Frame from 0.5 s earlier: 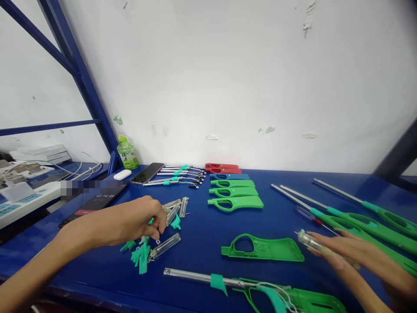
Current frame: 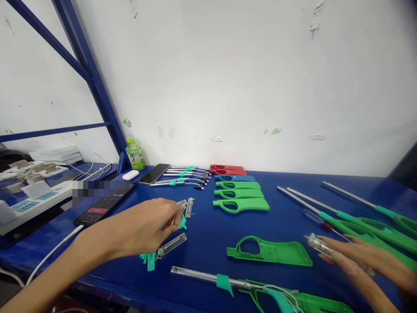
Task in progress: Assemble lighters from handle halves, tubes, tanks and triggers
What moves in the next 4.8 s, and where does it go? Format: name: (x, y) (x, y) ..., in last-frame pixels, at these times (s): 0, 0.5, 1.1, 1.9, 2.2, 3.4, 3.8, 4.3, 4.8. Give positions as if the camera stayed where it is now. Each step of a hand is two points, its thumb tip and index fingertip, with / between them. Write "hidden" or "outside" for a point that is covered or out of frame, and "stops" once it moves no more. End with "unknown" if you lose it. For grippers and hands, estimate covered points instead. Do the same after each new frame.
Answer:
clear fuel tank: hidden hidden (325, 274) (322, 275) (322, 274) (329, 278) (327, 283) (329, 276) (336, 290)
left hand: (176, 223)/(172, 232) (258, 234)/(256, 252) (287, 244)/(297, 257) (301, 254)/(314, 276) (356, 273)/(316, 257) unknown

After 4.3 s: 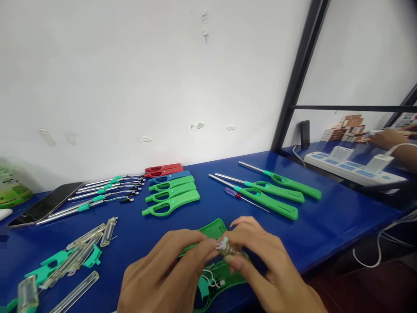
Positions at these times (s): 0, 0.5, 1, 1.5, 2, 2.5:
clear fuel tank: (227, 246) (236, 251) (234, 267) (252, 249) (230, 256) (228, 256)
left hand: (194, 251)/(213, 245) (194, 260)/(203, 271) (193, 275)/(207, 264) (197, 261)/(209, 262) (199, 266)/(211, 266) (201, 267)/(211, 269)
right hand: (226, 256)/(222, 260) (220, 260)/(220, 256) (225, 256)/(220, 271) (239, 253)/(238, 248) (222, 260)/(220, 264) (221, 261)/(220, 264)

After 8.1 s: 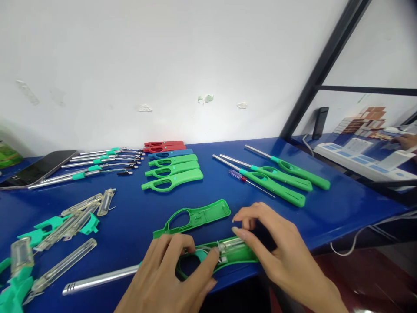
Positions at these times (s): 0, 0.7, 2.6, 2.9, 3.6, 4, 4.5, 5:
green handle half with metal tube and trigger: (210, 258) (206, 252) (205, 250) (200, 255) (194, 257) (195, 260) (193, 263) (201, 260)
green handle cover half: (197, 217) (197, 217) (197, 217) (204, 213) (201, 227) (213, 248) (213, 246) (212, 250)
left hand: (196, 266)/(214, 248) (195, 263)/(212, 243) (203, 268)/(204, 239) (163, 247)/(173, 220) (127, 267)/(156, 236) (150, 263)/(170, 242) (162, 261)/(173, 239) (154, 252)/(176, 249)
right hand: (239, 226)/(236, 229) (232, 223)/(224, 223) (220, 220)/(209, 206) (220, 216)/(212, 208) (237, 211)/(224, 213) (238, 248)/(224, 233) (235, 254)/(223, 225) (231, 253)/(220, 230)

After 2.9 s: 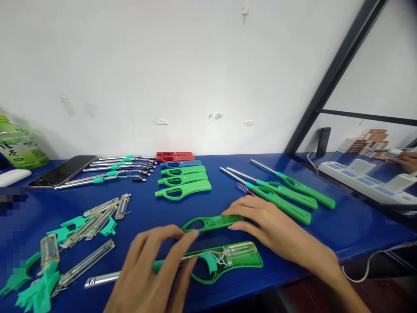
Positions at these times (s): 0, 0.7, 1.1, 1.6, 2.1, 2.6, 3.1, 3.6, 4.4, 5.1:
green handle half with metal tube and trigger: (214, 261) (209, 263) (210, 266) (209, 267) (212, 268) (213, 268) (213, 269) (213, 267) (210, 262) (218, 269)
green handle cover half: (214, 223) (215, 235) (225, 256) (225, 254) (223, 259) (223, 260) (223, 260) (222, 259) (222, 257) (229, 267)
left hand: (179, 251)/(189, 226) (147, 267)/(176, 239) (168, 264)/(184, 248) (180, 263)/(188, 244) (171, 255)/(188, 256) (165, 257)/(189, 255) (162, 260)/(189, 253) (154, 275)/(190, 248) (152, 265)/(172, 245) (152, 275)/(189, 250)
right hand: (229, 227)/(221, 218) (248, 222)/(236, 223) (248, 259)/(235, 243) (245, 264)/(234, 235) (240, 265)/(229, 241) (242, 264)/(229, 238) (239, 263)/(228, 238) (241, 262)/(229, 238) (237, 266)/(229, 243) (232, 284)/(224, 251)

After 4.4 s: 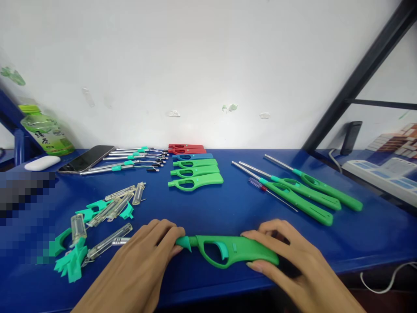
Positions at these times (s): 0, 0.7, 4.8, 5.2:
green handle half with metal tube and trigger: (222, 252) (231, 259) (226, 211) (226, 211)
green handle cover half: (233, 249) (241, 258) (276, 228) (276, 228)
screwdriver with purple and red handle: (263, 188) (263, 188) (375, 232) (381, 233)
left hand: (166, 249)/(184, 233) (166, 258)/(202, 239) unknown
right hand: (249, 258)/(241, 235) (245, 275)/(236, 243) (391, 233)/outside (392, 229)/outside

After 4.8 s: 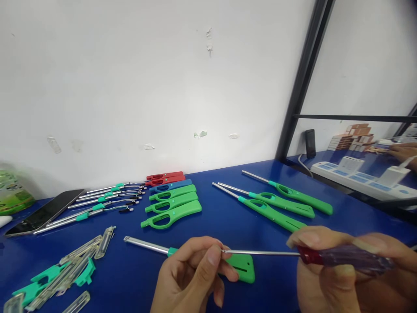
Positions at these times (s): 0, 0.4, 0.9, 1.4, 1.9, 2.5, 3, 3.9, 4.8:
green handle half with metal tube and trigger: (189, 255) (189, 255) (189, 255) (196, 253) (195, 255) (197, 255) (195, 255) outside (180, 307)
green handle cover half: (239, 265) (239, 265) (239, 265) (221, 254) (212, 255) (213, 254) (211, 253) (242, 286) (229, 277)
screwdriver with purple and red handle: (313, 256) (316, 256) (336, 250) (274, 243) (267, 241) (265, 235) (259, 226) (269, 248) (256, 244)
right hand: (328, 253)/(352, 249) (327, 248)/(356, 253) (342, 235)/(382, 223) (273, 250)/(282, 229) (265, 241)/(270, 221) (262, 234)/(260, 215) (255, 222)/(248, 202) (271, 240)/(268, 226) (252, 239)/(248, 222)

